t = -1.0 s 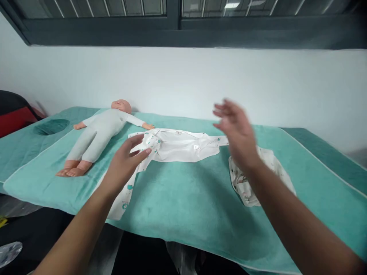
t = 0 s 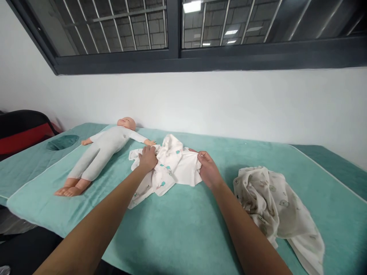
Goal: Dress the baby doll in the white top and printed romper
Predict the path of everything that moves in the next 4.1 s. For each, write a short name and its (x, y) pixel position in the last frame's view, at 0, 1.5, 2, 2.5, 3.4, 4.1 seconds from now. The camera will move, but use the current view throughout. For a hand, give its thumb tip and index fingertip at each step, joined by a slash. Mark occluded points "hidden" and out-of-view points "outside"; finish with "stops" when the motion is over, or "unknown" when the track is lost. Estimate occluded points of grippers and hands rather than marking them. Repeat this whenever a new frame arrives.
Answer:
white and teal-print baby clothes: (167, 167) hidden outside hidden hidden hidden
white printed long-sleeve baby top: (276, 199) (276, 199) (276, 199) (268, 199) (350, 207) (213, 135)
right hand: (199, 155)/(198, 158) (182, 167)/(179, 171) (183, 174)/(183, 177) (270, 210)/(264, 201) (354, 139)/(355, 149) unknown

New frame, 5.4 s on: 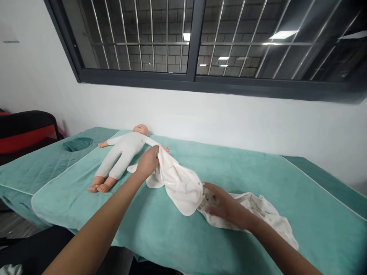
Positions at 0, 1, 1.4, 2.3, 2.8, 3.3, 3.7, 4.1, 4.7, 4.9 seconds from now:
white printed long-sleeve baby top: hidden (202, 182) (199, 166) (226, 193) (217, 182) (199, 183) (196, 175) (195, 172) (195, 169) (194, 168)
cream printed baby romper pants: (255, 212) (288, 215) stops
right hand: (210, 205)/(202, 185) (202, 159)/(200, 156) (228, 152)/(224, 146) (245, 164)/(238, 167) (260, 170)/(265, 177) (223, 165)/(231, 169) (217, 162)/(222, 163) (202, 169)/(203, 163) (206, 165)/(206, 159) (201, 161)/(204, 154)

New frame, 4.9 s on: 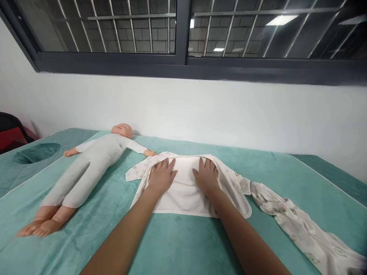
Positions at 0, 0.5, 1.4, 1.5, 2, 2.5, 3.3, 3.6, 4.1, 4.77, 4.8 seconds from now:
left hand: (175, 171)/(174, 159) (174, 169)/(173, 157) (175, 166)/(172, 159) (175, 167)/(172, 160) (179, 189)/(178, 178) (191, 214)/(196, 203) (168, 197)/(172, 195) (125, 172)/(121, 176) (123, 161)/(124, 165) (149, 169)/(151, 162) (149, 169)/(152, 162)
right hand: (197, 170)/(201, 159) (192, 168)/(200, 158) (188, 167)/(192, 161) (184, 171)/(187, 164) (182, 197)/(181, 182) (211, 214)/(208, 215) (223, 202)/(222, 204) (241, 176)/(246, 181) unknown

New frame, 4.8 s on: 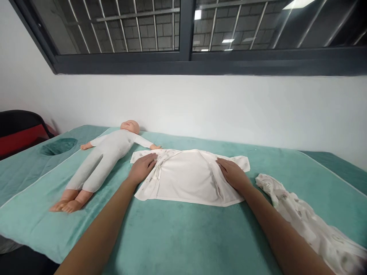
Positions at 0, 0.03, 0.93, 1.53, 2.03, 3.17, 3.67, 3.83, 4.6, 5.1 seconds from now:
baby doll: (114, 147) (114, 147) (114, 147) (114, 147) (114, 147) (114, 147) (114, 147) (118, 143) (155, 137) (204, 170)
left hand: (155, 161)/(157, 156) (155, 162)/(158, 156) (138, 162)/(141, 156) (132, 161)/(132, 155) (132, 163)/(133, 157) (130, 161)/(135, 154) (102, 146)/(103, 152) (101, 143)/(105, 149) (133, 137)/(147, 140) (198, 179)/(200, 175)
right hand: (220, 167)/(215, 162) (220, 167)/(216, 162) (244, 165)/(246, 160) (247, 165)/(251, 162) (241, 166)/(240, 157) (185, 192)/(181, 184) (139, 132)/(145, 131) unknown

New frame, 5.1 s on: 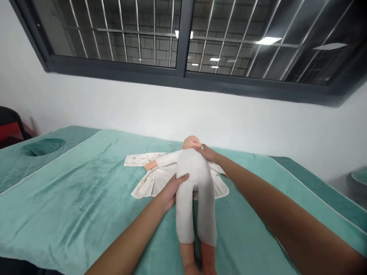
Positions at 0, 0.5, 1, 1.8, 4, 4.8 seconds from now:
white printed long-sleeve baby top: (163, 177) (163, 177) (165, 173) (162, 176) (186, 157) (209, 159)
baby doll: (194, 170) (194, 175) (193, 175) (195, 174) (179, 172) (173, 181)
left hand: (190, 175)/(191, 173) (170, 174)/(176, 171) (161, 168)/(165, 163) (143, 163)/(145, 161) (180, 171)/(175, 166) (194, 155)/(195, 153)
right hand: (193, 147)/(195, 146) (171, 150)/(172, 144) (158, 154)/(156, 149) (158, 164)/(158, 161) (188, 161)/(191, 160) unknown

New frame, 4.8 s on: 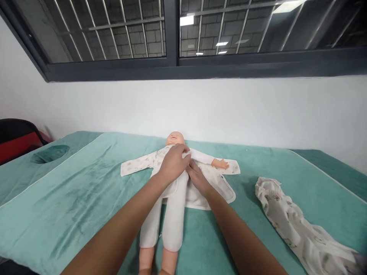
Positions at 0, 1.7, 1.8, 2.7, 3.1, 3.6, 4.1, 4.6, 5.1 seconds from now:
white printed long-sleeve baby top: (186, 172) (187, 174) (184, 173) (173, 176) (172, 174) (172, 173) (169, 171) stops
cream printed baby romper pants: (298, 229) (298, 229) (298, 229) (298, 229) (298, 229) (298, 229) (298, 229) (298, 229) (314, 273)

